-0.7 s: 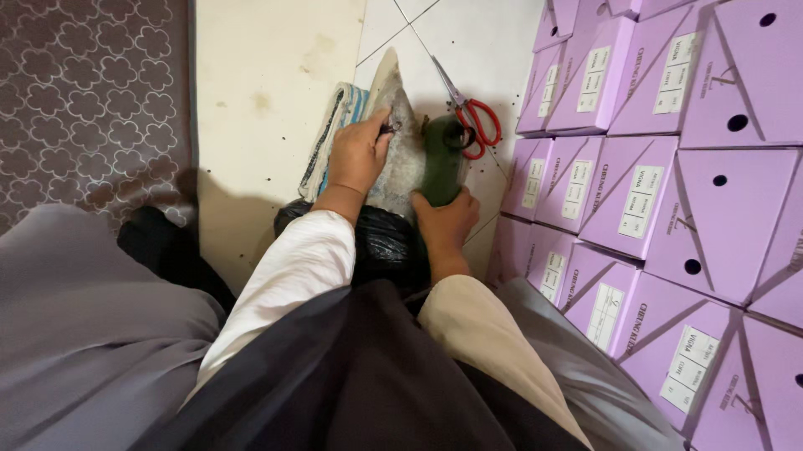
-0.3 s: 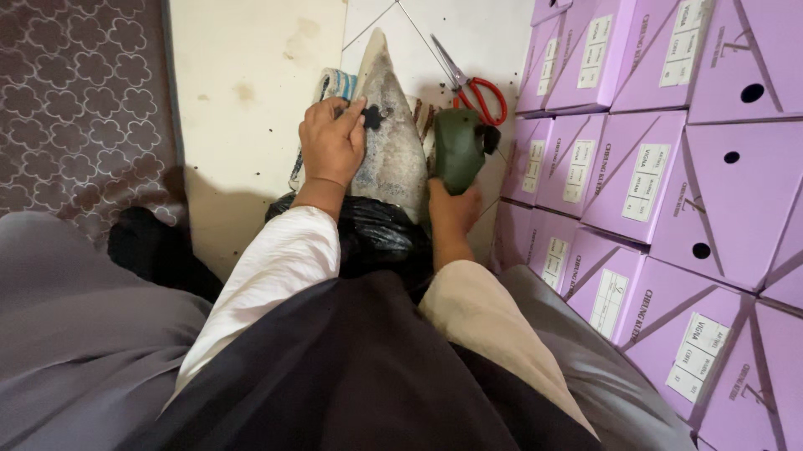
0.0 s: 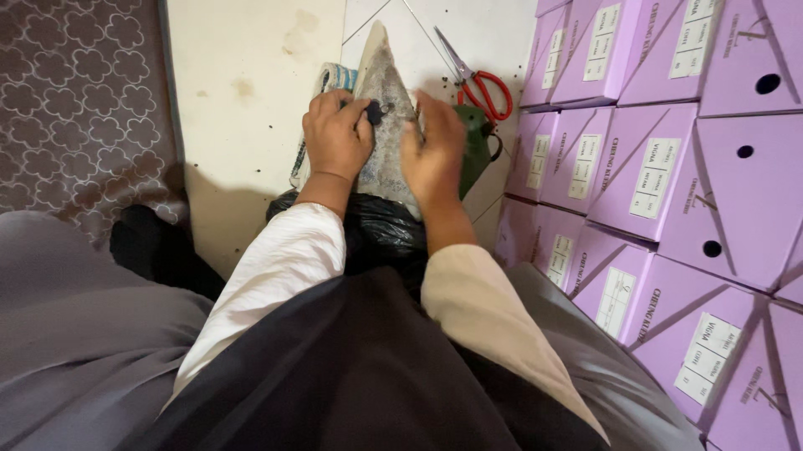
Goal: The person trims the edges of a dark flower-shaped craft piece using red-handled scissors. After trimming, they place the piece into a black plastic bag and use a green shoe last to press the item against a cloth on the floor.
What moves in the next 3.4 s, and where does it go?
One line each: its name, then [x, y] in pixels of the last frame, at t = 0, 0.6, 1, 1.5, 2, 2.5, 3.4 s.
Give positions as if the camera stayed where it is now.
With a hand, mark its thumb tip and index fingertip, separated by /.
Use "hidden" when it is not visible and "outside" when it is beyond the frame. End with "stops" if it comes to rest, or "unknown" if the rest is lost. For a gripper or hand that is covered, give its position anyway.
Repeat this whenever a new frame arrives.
black flower-shaped piece: [374, 113] [385, 89] [387, 57] [391, 61] [330, 19] [289, 23] [293, 36]
thin metal punch tool: hidden [397, 98] [408, 83] [399, 84] [396, 91] [411, 91] [417, 153]
left hand: [366, 109]/[372, 97] [377, 68]/[378, 69] [373, 57]/[379, 47] [377, 65]/[382, 53] [330, 23]/[306, 2] [305, 28]/[278, 15] [350, 249]/[355, 241]
right hand: [404, 121]/[416, 89] [396, 105]/[401, 93] [413, 93]/[419, 88] [408, 87]/[392, 112] [400, 86]/[394, 116] [415, 98]/[394, 113] [400, 145]/[394, 149]

